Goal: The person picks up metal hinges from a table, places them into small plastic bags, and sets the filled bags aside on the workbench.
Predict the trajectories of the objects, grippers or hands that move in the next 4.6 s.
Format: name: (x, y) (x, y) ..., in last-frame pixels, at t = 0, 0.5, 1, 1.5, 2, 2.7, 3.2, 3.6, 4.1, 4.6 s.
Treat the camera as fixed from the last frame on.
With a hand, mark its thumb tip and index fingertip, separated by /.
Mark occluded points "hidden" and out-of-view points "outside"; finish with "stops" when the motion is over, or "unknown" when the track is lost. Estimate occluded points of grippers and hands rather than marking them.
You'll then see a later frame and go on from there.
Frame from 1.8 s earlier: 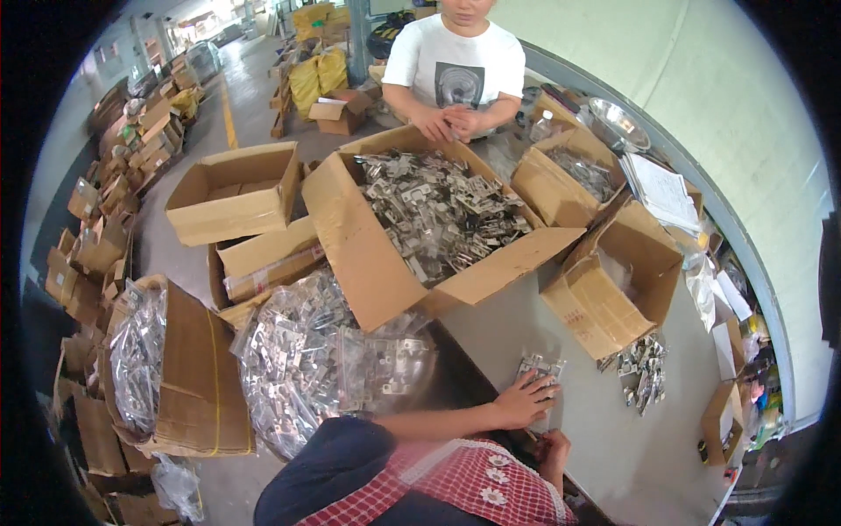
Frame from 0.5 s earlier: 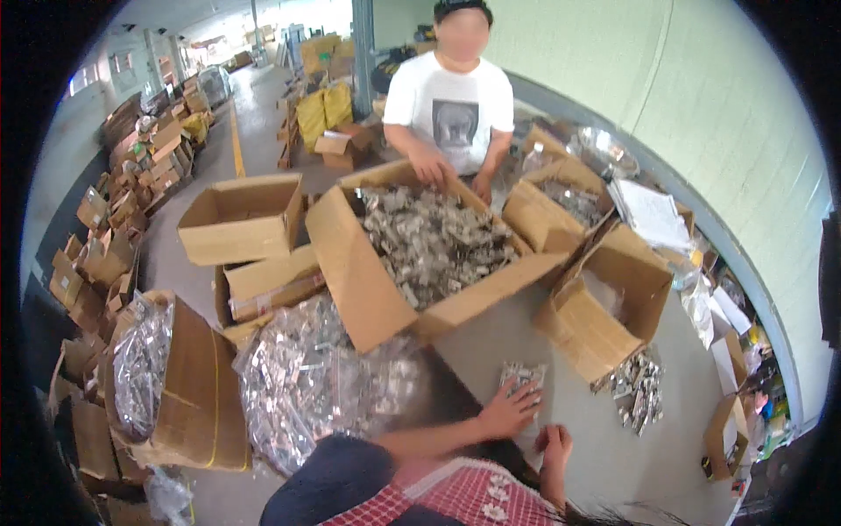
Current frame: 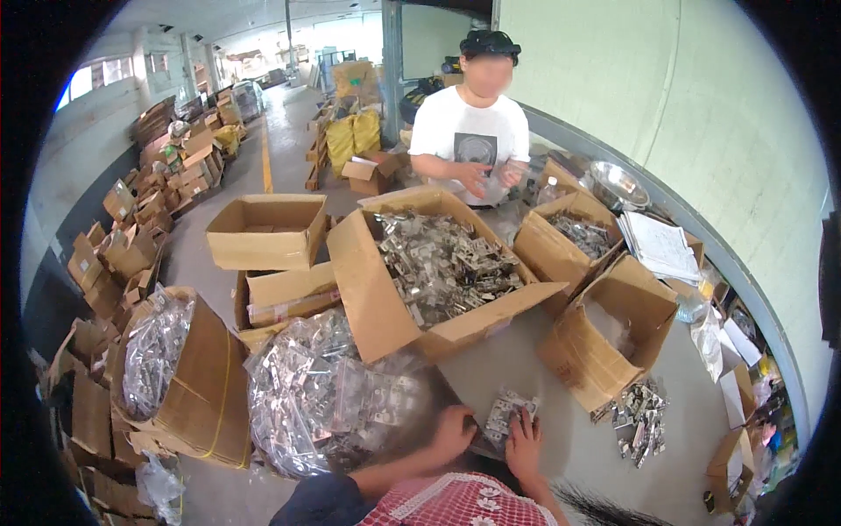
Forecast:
clear plastic bag of hinges: (509, 418) (488, 440) (436, 364) (291, 358) hidden hidden hidden hidden hidden hidden
left hand: (475, 428)/(470, 412) (490, 456)/(500, 451) (430, 397)/(428, 363) (287, 386)/(287, 374) (328, 356)/(343, 368) (617, 362)/(617, 367) (623, 335)/(615, 339) (619, 345)/(614, 335) (629, 352)/(623, 348) (638, 327)/(634, 321)
right hand: (511, 438)/(515, 416) (534, 442)/(528, 436) (541, 446)/(534, 443) (548, 438)/(540, 433) (544, 441)/(538, 438) (583, 456)/(586, 447) stops

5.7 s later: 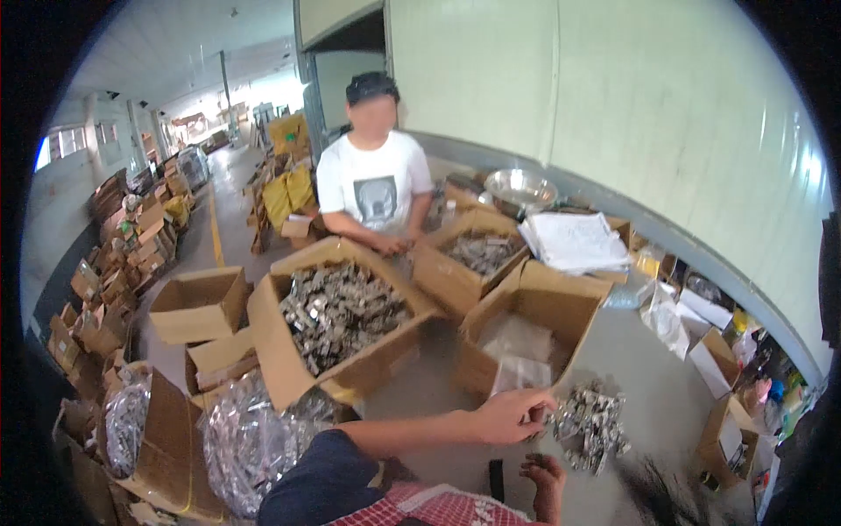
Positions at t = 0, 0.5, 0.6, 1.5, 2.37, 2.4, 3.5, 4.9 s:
small clear zip bag: (520, 381) (496, 442) (489, 449) (465, 410) (467, 425) (465, 427) (424, 427) (450, 433)
left hand: (540, 428)/(551, 408) (538, 478)/(542, 456) (530, 485)/(536, 465) (423, 381)/(426, 371) (418, 440)/(426, 435) (417, 446)/(426, 440) (429, 445)/(437, 427) (424, 465)/(423, 457)
right hand: (533, 471)/(531, 457) (525, 472)/(523, 457) (522, 470)/(519, 459) (504, 433)/(507, 437) (489, 434)/(486, 431) (483, 439)/(481, 434) (443, 466)/(446, 471) (479, 451)/(484, 450)

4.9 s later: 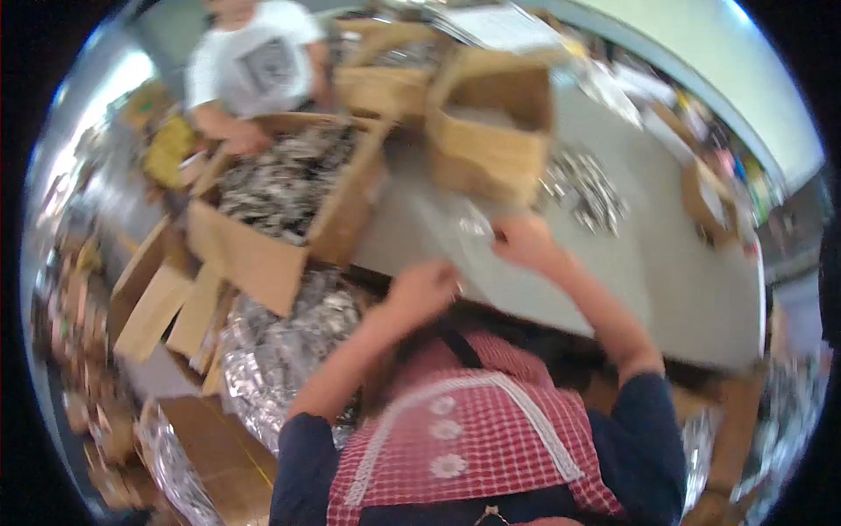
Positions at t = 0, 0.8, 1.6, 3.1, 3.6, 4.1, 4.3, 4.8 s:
small clear zip bag: (460, 237) (425, 267) (467, 315) (429, 195) (443, 220) (445, 221) (472, 224) (473, 227)
metal hinge: hidden hidden hidden (539, 206) (537, 228) (506, 261) (504, 254) (482, 233)
left hand: (457, 282)/(448, 276) (449, 265)/(442, 278) (464, 316)/(469, 321) (422, 234)/(421, 224) (450, 262)/(448, 241) (457, 268)/(453, 245) (472, 272)/(475, 245) (480, 277)/(470, 247)
right hand: (498, 242)/(500, 240) (484, 267)/(487, 272) (473, 316)/(475, 324) (536, 219)/(542, 219) (549, 254)/(550, 242) (519, 274)/(527, 270) (505, 271)/(514, 262) (499, 277)/(489, 265)

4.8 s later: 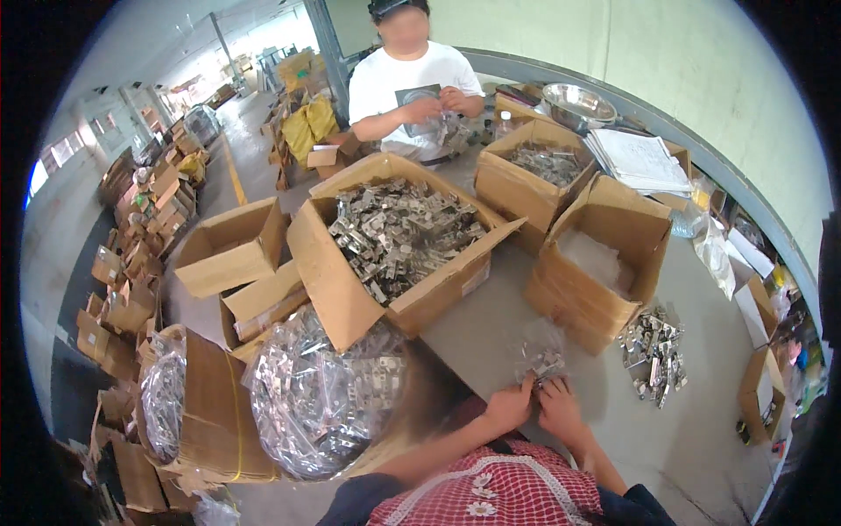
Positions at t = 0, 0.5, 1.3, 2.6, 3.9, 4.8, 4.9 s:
metal hinge: (547, 363) (531, 339) (533, 340) (533, 337) hidden hidden hidden
metal hinge: hidden hidden (617, 410) (600, 412) hidden hidden hidden
metal hinge: hidden hidden hidden hidden (618, 350) (592, 383) (578, 404)
left hand: (526, 399)/(531, 369) (525, 396)/(531, 373) (523, 395)/(522, 372) (509, 393)/(511, 360) (524, 408)/(518, 399) stops
right hand: (541, 407)/(538, 393) (624, 360)/(632, 341) (628, 417)/(624, 401) (617, 416)/(625, 393) (606, 367)/(607, 369) (594, 409)/(603, 406) (585, 419)/(595, 421)

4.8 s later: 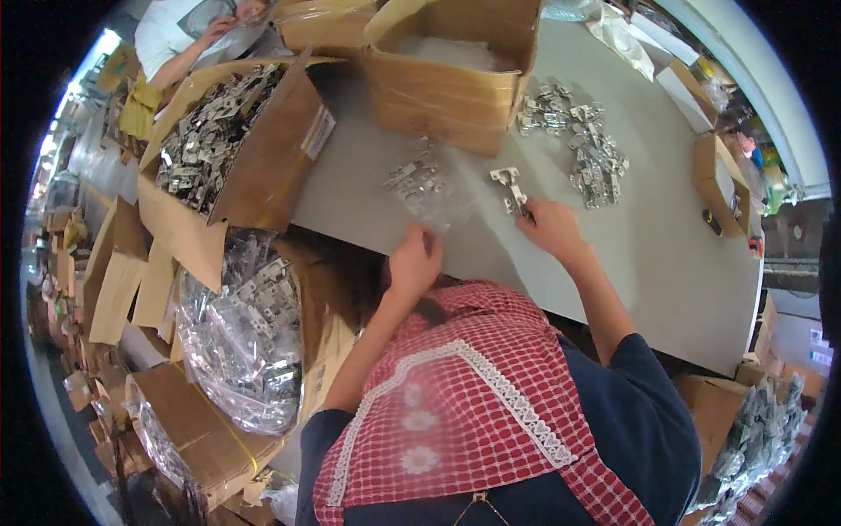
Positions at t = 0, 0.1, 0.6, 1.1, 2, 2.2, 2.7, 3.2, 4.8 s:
small clear zip bag: (423, 184) (434, 188) (429, 190) (424, 190) (428, 190) (431, 196) (434, 195) (433, 196) (144, 380)
metal hinge: (510, 189) (500, 220) (458, 216) (442, 218) hidden hidden hidden hidden hidden
left hand: (438, 239)/(427, 234) (437, 241)/(425, 236) (439, 242)/(427, 234) (433, 244)/(424, 228) (433, 248)/(419, 226) (423, 242)/(423, 243) (437, 242)/(439, 248) (438, 242)/(442, 248) (145, 423)/(139, 401)
right hand: (525, 219)/(535, 212) (517, 234)/(530, 233) (455, 245)/(465, 235) (463, 244)/(454, 224) (447, 248)/(436, 224) (461, 258)/(451, 233) (449, 237)/(445, 247) (451, 235)/(450, 243) (531, 177)/(523, 183)

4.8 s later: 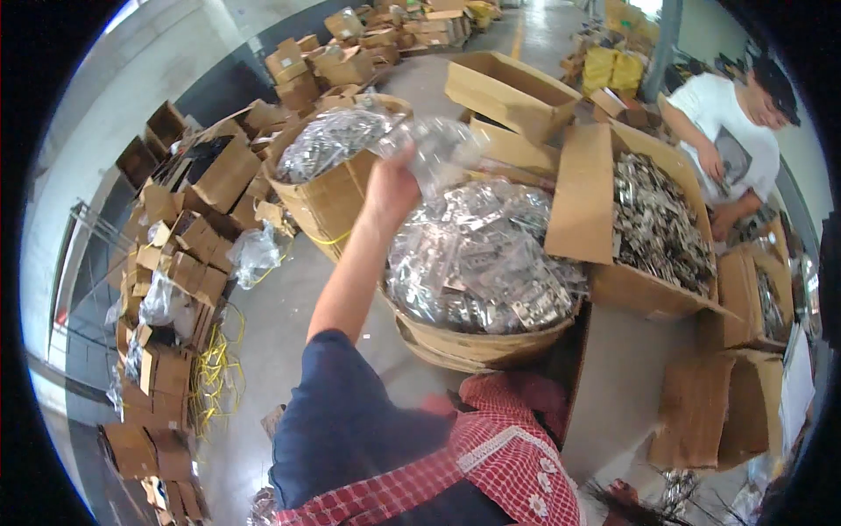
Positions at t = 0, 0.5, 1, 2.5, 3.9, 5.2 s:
small clear zip bag: hidden hidden hidden (746, 409) (619, 419) (618, 381)
metal hinge: hidden hidden (634, 493) (649, 510) stops
left hand: (386, 147)/(406, 140) (500, 262)/(504, 268) (660, 370)/(664, 373) (729, 408)/(729, 408) (603, 427)/(602, 422) (590, 401)/(590, 395)
right hand: (627, 480)/(621, 476) (645, 508)/(655, 509) (619, 503)/(629, 497) (646, 500)/(674, 501) (611, 456)/(615, 453) (637, 495)/(647, 503)

